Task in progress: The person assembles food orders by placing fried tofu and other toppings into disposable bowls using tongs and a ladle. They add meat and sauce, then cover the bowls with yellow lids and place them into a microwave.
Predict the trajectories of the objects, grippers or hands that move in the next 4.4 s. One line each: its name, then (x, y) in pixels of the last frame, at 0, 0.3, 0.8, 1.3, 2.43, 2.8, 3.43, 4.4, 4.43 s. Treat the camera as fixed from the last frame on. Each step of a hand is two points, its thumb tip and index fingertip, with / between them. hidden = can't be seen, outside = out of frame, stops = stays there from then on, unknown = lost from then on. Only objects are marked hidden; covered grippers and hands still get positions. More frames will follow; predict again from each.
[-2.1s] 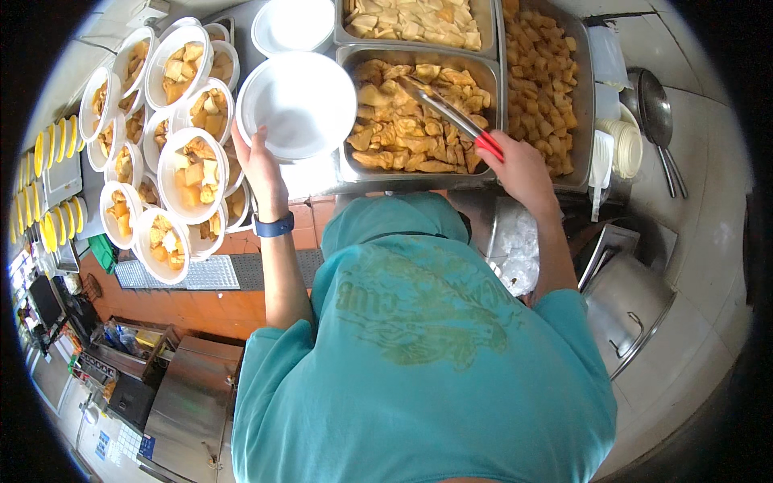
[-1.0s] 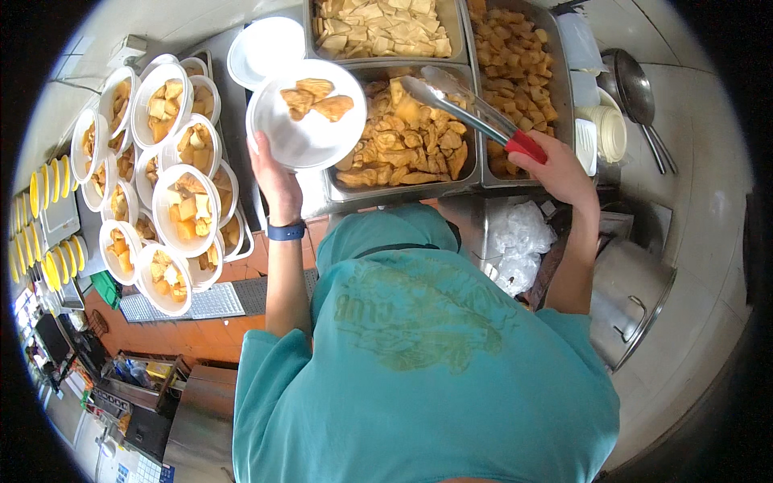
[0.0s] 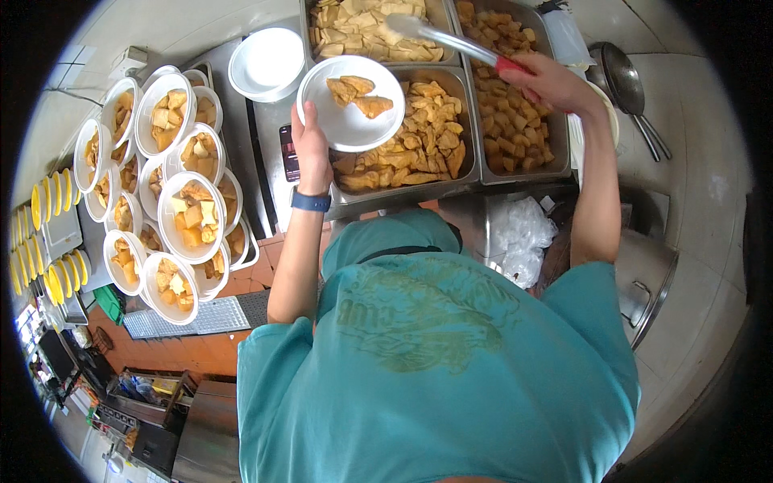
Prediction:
metal tongs with red handle: (465, 47) (458, 43) (525, 72) (471, 37) (473, 36) (525, 62) (544, 93) (539, 115) (535, 113)
white disposable bowl: (350, 104) (353, 94) (376, 86) (389, 102) (410, 96) (411, 97) (366, 107) (403, 130) (403, 129)
left hand: (307, 102)/(312, 93) (307, 93)/(314, 84) (332, 80)/(337, 73) (349, 94)/(350, 86) (370, 83)/(379, 80) (369, 83)/(374, 78) (321, 105)/(342, 99) (359, 122)/(363, 113) (360, 120)/(364, 112)
right hand: (503, 72)/(508, 81) (469, 58)/(496, 66) (553, 105)/(557, 111) (473, 55)/(484, 68) (477, 48)/(499, 58) (539, 89)/(540, 101) (549, 125)/(546, 131) (546, 135)/(541, 140) (547, 137)/(543, 140)

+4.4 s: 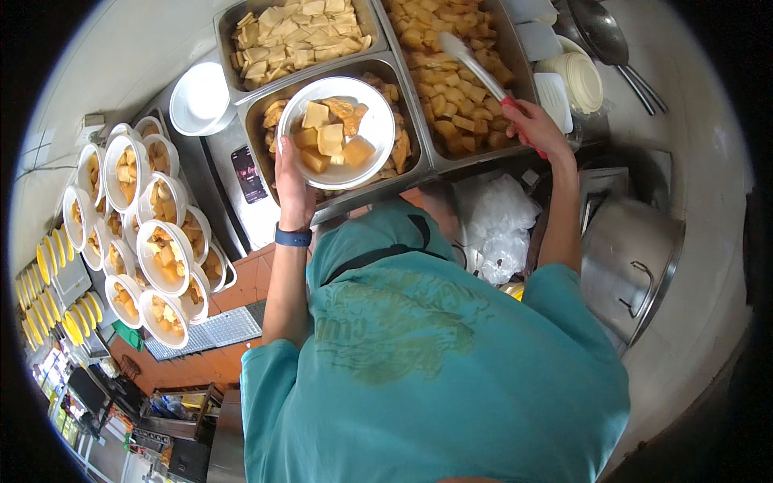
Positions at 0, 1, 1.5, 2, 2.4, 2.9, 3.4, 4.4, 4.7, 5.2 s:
metal tongs with red handle: (488, 81) (450, 126) (418, 91) (409, 128) (351, 132) (365, 129) (391, 42) (402, 24) (383, 16) (458, 70)
white disposable bowl: (336, 133) (336, 129) (107, 190) (92, 168) stops
white disposable bowl: (201, 98) (201, 98) (201, 98) (201, 98) (214, 92) (168, 98) (286, 129) (304, 114) (304, 120) (323, 104)
left hand: (284, 138)/(295, 125) (285, 128)/(297, 115) (93, 228)/(100, 213) (90, 193)/(92, 192) (188, 93)/(186, 75) (142, 111)/(137, 122) (244, 138)/(250, 126) (255, 121)/(268, 108) (257, 128)/(267, 114) (275, 107)/(283, 96)
right hand: (505, 106)/(504, 110) (513, 153)/(512, 132) (456, 132)/(450, 126) (438, 171)/(439, 165) (369, 165)/(400, 146) (381, 161)/(396, 157) (415, 62)/(439, 55) (426, 31)/(442, 20) (412, 17)/(429, 12) (475, 94)/(493, 78)

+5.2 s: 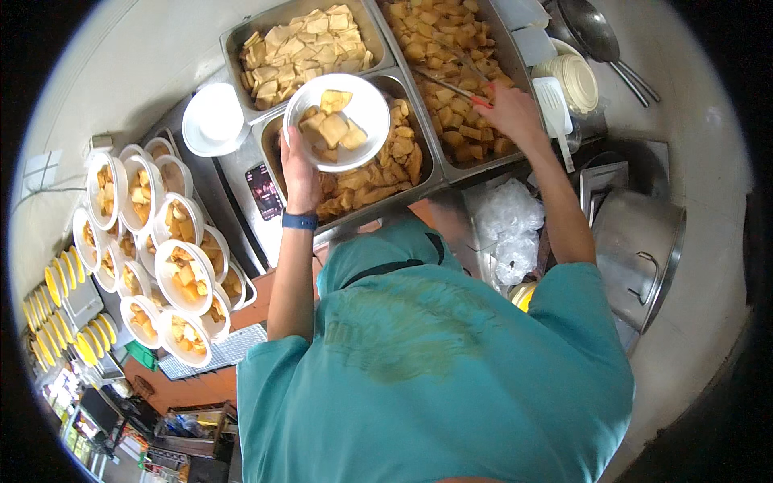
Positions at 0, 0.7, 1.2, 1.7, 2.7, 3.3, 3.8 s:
metal tongs with red handle: (461, 82) (460, 79) (458, 99) (478, 102) (491, 104) (466, 81) (467, 122)
white disposable bowl: (337, 122) (342, 130) (359, 119) (369, 115) (364, 118) (362, 123) (360, 128)
left hand: (291, 126)/(296, 115) (298, 132)/(300, 122) (316, 115)/(319, 108) (326, 111)/(333, 103) (323, 117)/(327, 109) (319, 122)/(326, 113) (318, 118)/(323, 108)
right hand: (480, 104)/(495, 87) (463, 96)/(470, 103) (472, 124)/(490, 124) (497, 135)/(499, 146) (500, 134)/(499, 151) (470, 101)/(481, 109) (504, 164)/(509, 161)

